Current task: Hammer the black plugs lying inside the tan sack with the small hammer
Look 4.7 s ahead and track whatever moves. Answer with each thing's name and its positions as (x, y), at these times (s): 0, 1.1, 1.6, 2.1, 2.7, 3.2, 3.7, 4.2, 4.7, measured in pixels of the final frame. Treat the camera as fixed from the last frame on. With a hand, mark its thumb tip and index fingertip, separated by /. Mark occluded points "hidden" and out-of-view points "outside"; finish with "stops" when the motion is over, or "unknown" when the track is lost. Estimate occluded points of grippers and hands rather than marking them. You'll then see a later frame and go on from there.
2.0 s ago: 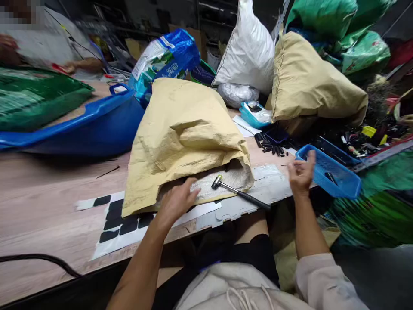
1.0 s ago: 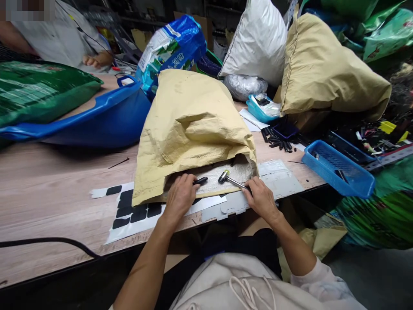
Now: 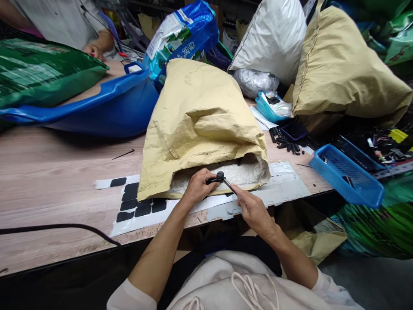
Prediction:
small hammer: (232, 189) (247, 183) (247, 185) (246, 185) (247, 184) (246, 184) (248, 183) (230, 188) (231, 184)
right hand: (242, 199)/(229, 183) (253, 190)/(248, 180) (251, 190)/(247, 182) (251, 190)/(247, 181) (251, 190)/(248, 181) (251, 190)/(248, 182) (252, 188)/(248, 180) (235, 192)/(227, 179) (237, 193)/(226, 179)

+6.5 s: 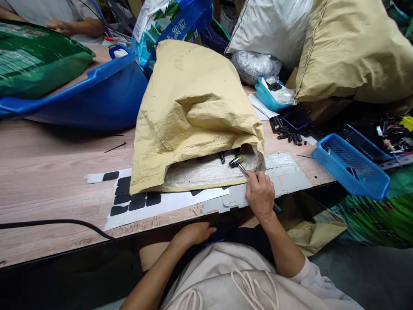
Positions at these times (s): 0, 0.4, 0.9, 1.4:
left hand: (221, 236)/(220, 233) (203, 160)/(203, 157) (209, 169)/(206, 167) (208, 175)/(207, 171)

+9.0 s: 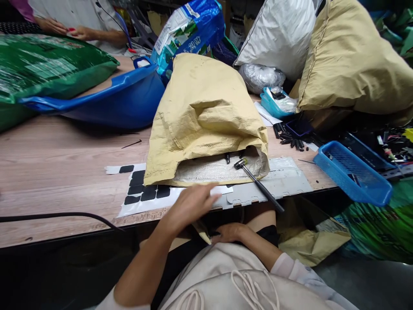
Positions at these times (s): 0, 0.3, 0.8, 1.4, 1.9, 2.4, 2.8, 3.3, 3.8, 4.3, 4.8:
small hammer: (257, 183) (257, 183) (255, 179) (255, 181) (234, 178) (236, 180) (255, 177) (250, 179) stops
black plug: hidden hidden hidden (216, 171) (214, 172) (214, 173) (215, 172) (228, 230) hidden hidden hidden
left hand: (218, 195)/(219, 187) (204, 150)/(203, 142) (209, 154)/(206, 153) (218, 175)/(216, 171) (217, 176)/(215, 176) (216, 176)/(216, 174) (216, 176)/(215, 173) (226, 234)/(228, 232) unknown
right hand: (211, 242)/(212, 235) (219, 248)/(210, 231) (257, 182)/(255, 177) (258, 187)/(255, 182) (241, 186)/(229, 174) (245, 188)/(233, 177) (261, 182)/(251, 173) (253, 185)/(247, 175) stops

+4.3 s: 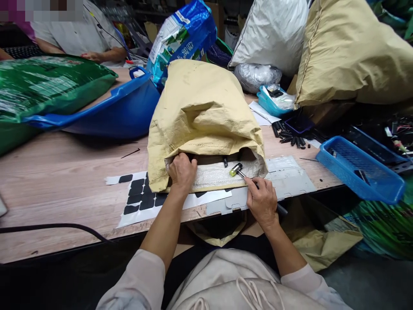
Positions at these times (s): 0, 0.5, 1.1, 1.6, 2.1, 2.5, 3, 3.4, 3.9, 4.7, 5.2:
small hammer: (249, 182) (249, 181) (230, 183) (231, 185) (251, 180) (252, 181) (251, 180) (251, 181) (251, 180) (240, 179) (235, 178)
black plug: hidden (214, 176) (212, 179) (212, 178) (214, 178) (233, 242) hidden hidden hidden hidden hidden
black plug: (225, 161) (225, 161) (225, 161) (225, 161) (225, 161) (225, 161) (225, 161) (225, 161) (225, 156) (217, 173) (215, 173)
left hand: (193, 159)/(188, 161) (211, 180)/(208, 180) (212, 182)/(212, 179) (212, 182)/(212, 179) (213, 181)/(211, 179) (227, 240)/(228, 247) (215, 234)/(217, 224) (225, 198)/(223, 204) (229, 158)/(222, 157) (217, 176)/(217, 173) (218, 176)/(219, 174)
right hand: (252, 187)/(245, 178) (253, 185)/(246, 176) (236, 190)/(225, 179) (240, 191)/(227, 180) (257, 183)/(249, 176) (255, 184)/(248, 177) (255, 185)/(248, 177) (255, 185)/(248, 177) (253, 186)/(248, 177) (244, 182)/(235, 173) (240, 184)/(229, 175)

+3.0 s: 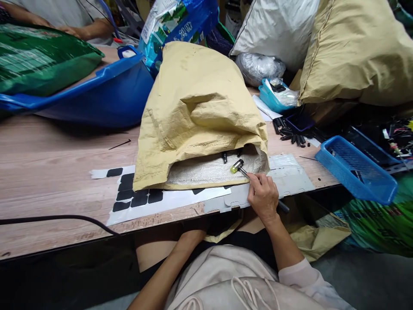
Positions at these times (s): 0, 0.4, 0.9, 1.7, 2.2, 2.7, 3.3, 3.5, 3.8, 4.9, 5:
small hammer: (250, 177) (250, 178) (250, 178) (241, 176) (235, 175) (251, 174) stops
black plug: (225, 158) (225, 158) (224, 151) (215, 169) (213, 169) (215, 169) hidden hidden hidden hidden hidden
left hand: (211, 230)/(213, 219) (225, 196)/(222, 202) (228, 153)/(220, 152) (216, 172)/(216, 169) (216, 172)/(217, 170) (214, 172)/(215, 170) (217, 228)/(219, 224) unknown
right hand: (255, 182)/(247, 174) (254, 182)/(248, 174) (253, 183)/(247, 174) (244, 180)/(235, 170) (240, 181)/(229, 171) (254, 176)/(246, 170) stops

